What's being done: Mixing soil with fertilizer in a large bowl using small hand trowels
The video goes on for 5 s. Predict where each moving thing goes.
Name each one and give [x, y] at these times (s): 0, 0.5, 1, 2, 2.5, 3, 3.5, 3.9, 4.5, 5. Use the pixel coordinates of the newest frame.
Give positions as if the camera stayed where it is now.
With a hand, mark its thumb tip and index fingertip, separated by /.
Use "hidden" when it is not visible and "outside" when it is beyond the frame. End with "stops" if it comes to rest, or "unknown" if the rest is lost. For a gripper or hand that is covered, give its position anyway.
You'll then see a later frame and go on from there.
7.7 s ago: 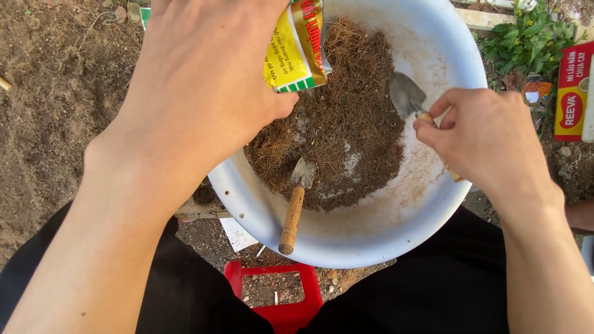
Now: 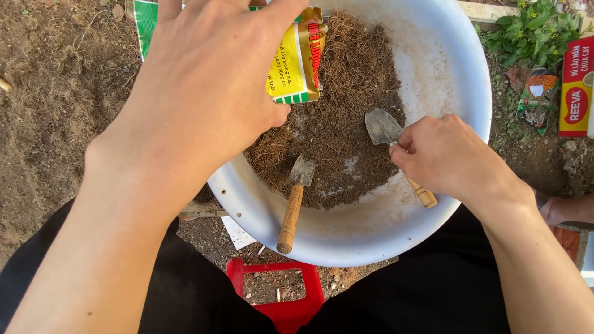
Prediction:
wide-blade hand trowel with light wooden handle: [393, 144] [385, 143] [384, 137] [411, 133] [390, 142] [387, 139] [390, 142] [378, 123] [427, 100] [407, 139]
right hand: [396, 149]/[401, 166] [386, 148]/[402, 170] [384, 143]/[394, 157] [410, 137]/[416, 143] [393, 147]/[406, 172] [386, 145]/[400, 165] [392, 147]/[397, 161] [379, 139]/[394, 131] [420, 111]/[439, 104] [408, 142]/[416, 151]

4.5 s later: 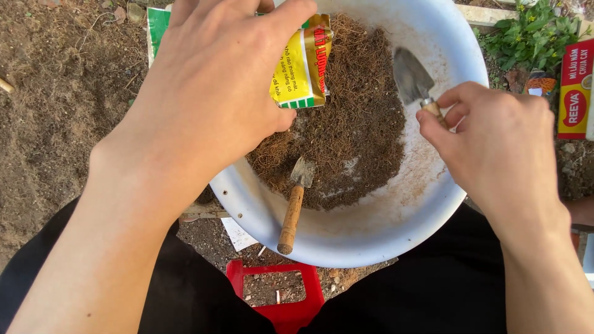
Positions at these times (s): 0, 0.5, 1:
wide-blade hand trowel with light wooden handle: [427, 103] [407, 142] [394, 145]
right hand: [420, 114]/[439, 107] [408, 144]/[416, 153] [396, 147]/[416, 172]

